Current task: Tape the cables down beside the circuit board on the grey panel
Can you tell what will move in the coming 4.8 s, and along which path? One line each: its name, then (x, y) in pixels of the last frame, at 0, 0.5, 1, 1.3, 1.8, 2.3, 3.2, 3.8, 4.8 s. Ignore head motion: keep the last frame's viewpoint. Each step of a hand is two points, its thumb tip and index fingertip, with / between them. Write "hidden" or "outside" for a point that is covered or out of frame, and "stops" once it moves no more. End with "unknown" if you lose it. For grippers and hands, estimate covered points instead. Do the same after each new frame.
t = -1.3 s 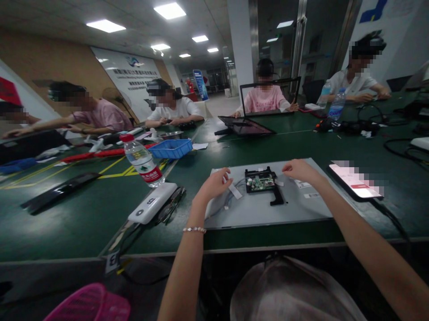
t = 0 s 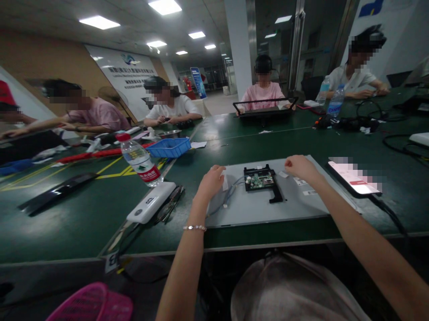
small white tape strip: (260, 167) (260, 167) (260, 167) (261, 167) (279, 163) (278, 170) (283, 167) stops
left hand: (222, 176)/(227, 170) (224, 175)/(229, 169) (225, 176)/(230, 169) (225, 176)/(230, 170) (226, 177)/(231, 171) (226, 177)/(232, 172) (226, 177)/(232, 171) (247, 167)/(251, 163) (252, 191)/(248, 165)
right hand: (288, 167)/(286, 168) (267, 162)/(266, 161) (259, 170)/(259, 168) (262, 166)/(259, 168) (281, 161)/(279, 162) (278, 175)/(274, 172) (285, 167)/(282, 164) stops

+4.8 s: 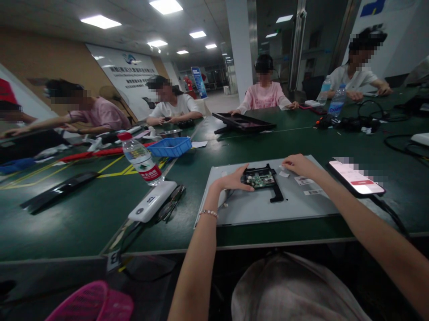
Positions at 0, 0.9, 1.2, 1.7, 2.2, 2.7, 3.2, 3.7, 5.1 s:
small white tape strip: (282, 167) (282, 164) (273, 162) (252, 166) (250, 166) (249, 166) (258, 164) stops
right hand: (284, 165)/(282, 167) (284, 163)/(280, 164) (278, 162)/(272, 161) (254, 164)/(252, 165) (253, 168)/(250, 169) (253, 168)/(250, 169) (260, 165)/(255, 164) (285, 175)/(284, 171) (276, 177)/(275, 175)

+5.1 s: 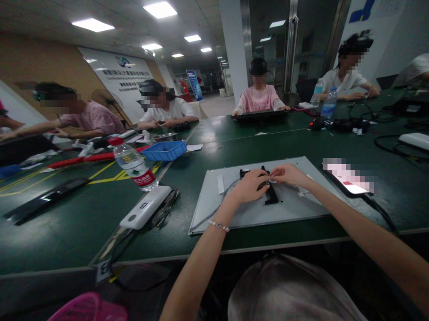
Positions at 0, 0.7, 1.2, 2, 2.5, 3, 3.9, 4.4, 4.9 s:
long white tape strip: (221, 184) (221, 184) (221, 184) (221, 184) (224, 182) (230, 190) (228, 188) (229, 190) (227, 192)
left hand: (269, 186)/(274, 180) (268, 189)/(274, 183) (267, 184)/(272, 177) (221, 178)/(222, 173) (220, 172)/(221, 173) (227, 184)/(228, 183) (227, 188)/(229, 186) (228, 188)/(230, 186) (223, 186)/(227, 186)
right hand: (272, 179)/(270, 178) (275, 181)/(271, 179) (276, 176)/(274, 178) (276, 174)/(273, 177) (274, 173)/(272, 175) (261, 183)/(251, 176) (237, 210)/(232, 206) (239, 196)/(237, 198) (238, 192)/(236, 193)

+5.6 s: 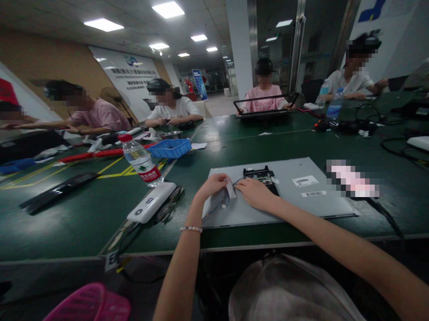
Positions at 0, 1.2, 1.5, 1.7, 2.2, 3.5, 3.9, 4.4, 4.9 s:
right hand: (243, 191)/(237, 189) (240, 197)/(235, 196) (238, 195)/(237, 197) (237, 196)/(236, 197) (237, 198)/(235, 199) (238, 199)/(233, 198) (238, 200)/(233, 198) (237, 199)/(236, 200) (239, 199)/(233, 197)

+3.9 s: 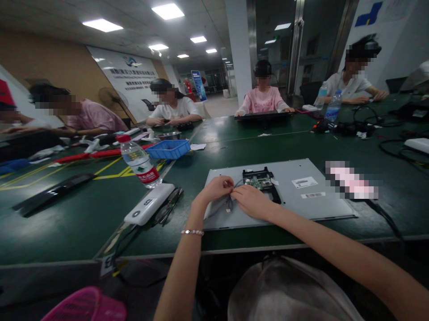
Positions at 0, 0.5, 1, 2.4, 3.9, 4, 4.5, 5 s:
long white tape strip: (232, 193) (232, 192) (232, 194) (233, 194) (226, 184) stops
small white tape strip: (275, 182) (275, 182) (275, 182) (275, 182) (275, 182) (275, 182) (276, 180) (287, 178)
left hand: (230, 190)/(234, 188) (232, 185)/(234, 187) (230, 189)/(234, 188) (231, 189)/(234, 188) (226, 172)/(230, 167) (234, 170)/(237, 166) (249, 169)/(249, 172) (250, 165)/(252, 168)
right hand: (238, 202)/(233, 199) (237, 201)/(236, 201) (239, 201)/(233, 198) (236, 219)/(233, 206) (289, 191)/(282, 185) (285, 184)/(279, 179) (276, 182)/(275, 182) (289, 177)/(287, 179)

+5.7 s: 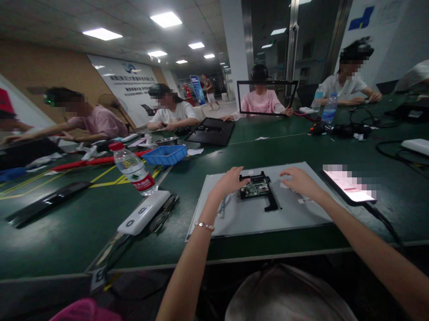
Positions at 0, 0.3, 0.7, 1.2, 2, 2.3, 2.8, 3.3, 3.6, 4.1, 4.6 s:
small white tape strip: (284, 185) (284, 185) hidden hidden hidden hidden (285, 186) (280, 184) (275, 186) stops
left hand: (248, 180)/(245, 169) (252, 194)/(244, 172) (252, 195)/(244, 173) (253, 196)/(245, 173) (253, 196)/(244, 173) (252, 195)/(242, 170) (252, 187)/(247, 167) (255, 185)/(260, 174) (258, 186)/(265, 178) (266, 190)/(274, 184) (267, 193)/(273, 191)
right hand: (283, 180)/(280, 177) (265, 173)/(261, 171) (252, 175)/(251, 173) (250, 173)/(252, 174) (247, 178)/(246, 179) (259, 172)/(256, 172) (285, 186)/(285, 183) (281, 183)/(279, 180) (275, 185)/(273, 185) stops

